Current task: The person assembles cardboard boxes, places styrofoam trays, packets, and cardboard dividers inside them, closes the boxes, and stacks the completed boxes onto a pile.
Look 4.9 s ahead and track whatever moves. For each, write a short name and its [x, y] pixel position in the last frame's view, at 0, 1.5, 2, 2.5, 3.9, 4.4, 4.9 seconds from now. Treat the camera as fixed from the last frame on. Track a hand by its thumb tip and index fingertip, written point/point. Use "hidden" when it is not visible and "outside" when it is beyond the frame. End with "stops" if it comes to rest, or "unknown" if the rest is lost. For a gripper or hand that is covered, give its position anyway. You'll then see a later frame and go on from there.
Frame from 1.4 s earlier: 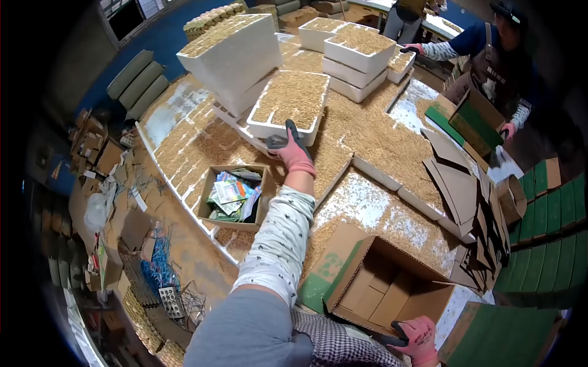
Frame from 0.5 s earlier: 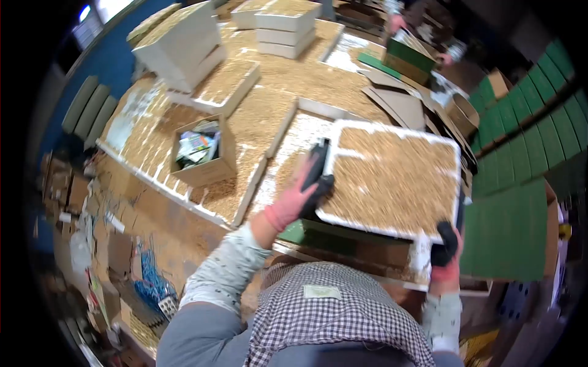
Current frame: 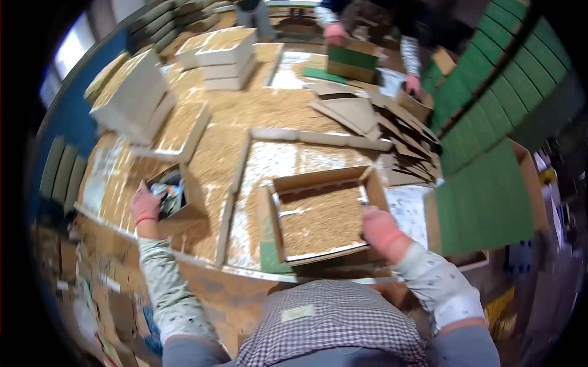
green and brown cardboard box: [323, 216] [327, 215] [483, 219] [545, 183] stops
cardboard divider sheet: hidden [326, 219] [475, 217] [544, 187] hidden hidden hidden
green and brown cardboard box: [268, 240] [268, 240] [268, 240] [268, 240] [354, 217] [344, 229] [323, 220]
left hand: [162, 192]/[144, 180] [295, 238]/[269, 216] [431, 174]/[430, 173] [499, 157]/[497, 148] [335, 211]/[322, 190] [322, 185]/[308, 177] [292, 210]/[288, 184]
right hand: [365, 226]/[364, 215] [357, 212]/[356, 210] [509, 264]/[523, 241] [546, 237]/[551, 228] [388, 258]/[384, 211] [385, 207]/[381, 198] [395, 194]/[384, 182]

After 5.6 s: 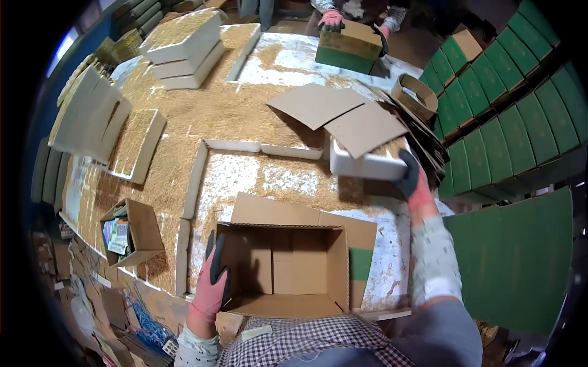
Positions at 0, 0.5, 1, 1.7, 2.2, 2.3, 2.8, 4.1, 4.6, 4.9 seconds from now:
green and brown cardboard box: [283, 271] [290, 262] [290, 262] [290, 262] [290, 262] [282, 258] [300, 278] hidden hidden hidden
white foam tray of husks: [367, 158] [287, 174] [264, 245] [264, 245] hidden hidden hidden hidden hidden hidden
cardboard divider sheet: [366, 128] [270, 253] [285, 296] [266, 295] [271, 301] [271, 301] [299, 328] hidden hidden hidden
small colorful packet: hidden hidden hidden hidden [285, 289] [285, 289] [308, 302] hidden hidden hidden
green and brown cardboard box: [360, 252] [360, 252] [360, 252] [360, 252] [360, 252] [360, 252] hidden [302, 264] [289, 252] [277, 261]
left hand: [226, 273]/[222, 242] [214, 245]/[224, 229] [157, 264]/[151, 247] [91, 224]/[86, 221] [226, 313]/[218, 269] [224, 299]/[205, 247] [275, 305]/[276, 272] [297, 243]/[283, 210] [270, 290]/[281, 284] [259, 311]/[256, 297]
right hand: [404, 152]/[399, 146] [377, 228]/[360, 218] [320, 258]/[309, 244] [282, 313]/[287, 283] [356, 300]/[365, 285] [334, 301]/[336, 294] [342, 331]/[377, 297] outside/[497, 349] [333, 297]/[350, 266] [317, 301]/[330, 271]

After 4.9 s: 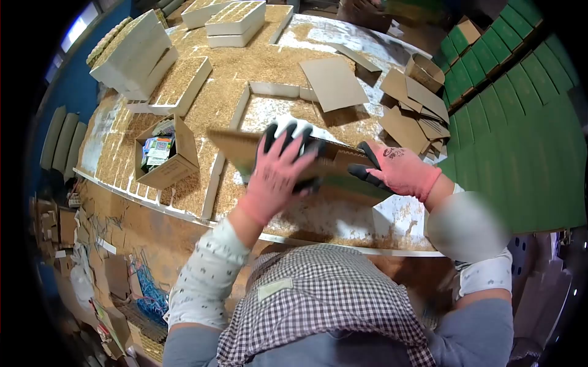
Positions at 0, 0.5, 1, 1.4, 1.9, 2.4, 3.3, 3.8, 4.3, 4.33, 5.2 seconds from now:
green and brown cardboard box: [317, 165] [327, 172] [317, 183] [302, 179] [306, 190] [317, 192] [300, 198] [308, 185] [308, 185] [308, 185] hidden
white foam tray of husks: hidden hidden hidden hidden [338, 108] [334, 99] [271, 148] hidden hidden hidden hidden
cardboard divider sheet: [333, 83] [333, 83] [333, 83] [333, 83] [337, 76] [326, 69] [302, 193] [283, 191] [307, 188] [307, 188] hidden
left hand: [308, 182]/[314, 154] [278, 164]/[268, 131] [290, 144]/[280, 127] [235, 162]/[238, 147] [257, 189]/[246, 160] [258, 189]/[249, 163] [240, 159]/[238, 144] [140, 143]/[135, 141] [251, 187]/[243, 144] [239, 187]/[229, 142] [560, 89]/[553, 82]
right hand: [362, 170]/[371, 148] [371, 213]/[355, 162] [348, 158]/[354, 142] [347, 206]/[344, 183] [350, 84]/[365, 82] [346, 78]/[349, 77] [342, 171]/[328, 152] [329, 214]/[310, 177] [386, 193]/[384, 180] [388, 199]/[387, 189] unknown

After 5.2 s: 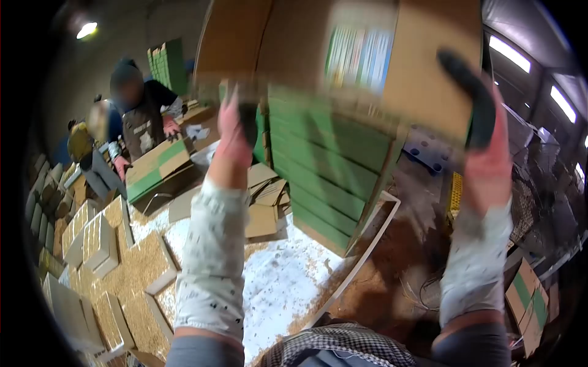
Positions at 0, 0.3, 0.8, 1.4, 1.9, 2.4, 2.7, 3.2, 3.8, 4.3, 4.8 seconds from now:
green and brown cardboard box: [340, 60] [360, 46] [417, 84] hidden hidden hidden hidden hidden hidden hidden hidden
bundle of flattened boxes: [527, 305] [527, 305] [527, 305] [527, 305] [538, 303] [557, 291] [534, 298] [516, 317] [382, 346] [251, 323] [207, 356]
pink plastic strap: hidden hidden hidden [531, 323] [531, 323] hidden hidden hidden hidden hidden [390, 277]
left hand: [258, 91]/[261, 85] [293, 88]/[294, 86] [288, 104]/[278, 99] [483, 309]/[495, 291] [517, 292]/[519, 280] [557, 239]/[554, 237] [517, 268]/[514, 273] [498, 301]/[497, 301] outside outside/[190, 361] [208, 283]/[196, 283]
right hand: [459, 78]/[449, 52] [407, 94]/[409, 88] [421, 144]/[430, 127] [513, 350]/[531, 343] [544, 333]/[547, 329] unknown

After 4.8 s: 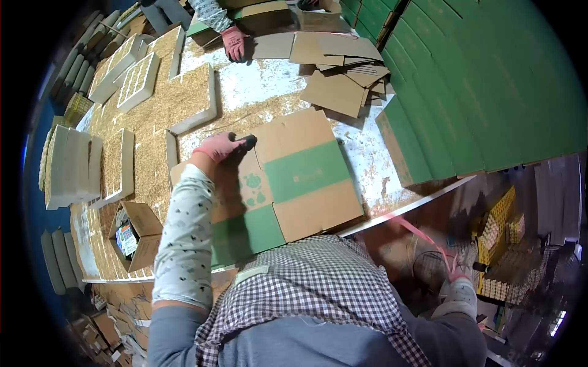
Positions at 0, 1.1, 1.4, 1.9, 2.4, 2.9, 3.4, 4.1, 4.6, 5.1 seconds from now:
green and brown cardboard box: hidden [199, 198] [234, 175] [193, 181] [226, 184] [222, 184] [216, 184] [217, 199] [221, 168] [236, 162]
small cardboard box of packets: [134, 236] [134, 236] [134, 236] [134, 236] [104, 240] stops
white foam tray of husks: hidden hidden hidden [161, 255] [161, 255] [154, 250] [118, 211] [209, 166] [237, 167] [237, 167]
left hand: [248, 144]/[232, 138] [136, 209]/[109, 171] [190, 162]/[180, 146] [128, 229]/[122, 205] [124, 246]/[122, 246] [161, 268]/[156, 280] [121, 287]/[118, 266] [132, 214]/[113, 200] [100, 239]/[94, 239] [87, 227]/[81, 227]
right hand: [449, 261]/[450, 256] [210, 190]/[153, 135] [250, 183]/[223, 161] [278, 182]/[276, 149] [281, 212]/[278, 198] [274, 214]/[266, 197] [274, 229]/[235, 175] [262, 177]/[243, 132] [247, 139]/[247, 115] [336, 110]/[334, 83]

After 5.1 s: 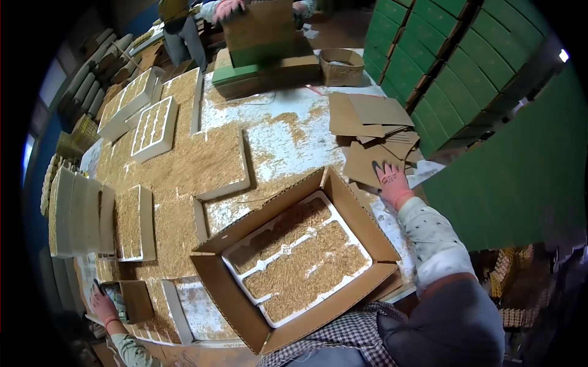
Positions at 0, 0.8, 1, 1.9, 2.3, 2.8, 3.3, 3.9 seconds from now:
green and brown cardboard box: [296, 259] [296, 259] [296, 259] [290, 263] [386, 299] hidden hidden hidden
cardboard divider sheet: [369, 165] [337, 214] [322, 183] [294, 262] [368, 308] hidden hidden hidden
left hand: [103, 288]/[95, 285] [268, 357]/[247, 357] [293, 362]/[270, 362] [271, 298]/[215, 272] [316, 291]/[309, 266] unknown
right hand: [377, 185]/[376, 158] [430, 230]/[427, 174] [428, 230]/[425, 167] [343, 242]/[335, 231] [444, 324]/[477, 278] unknown

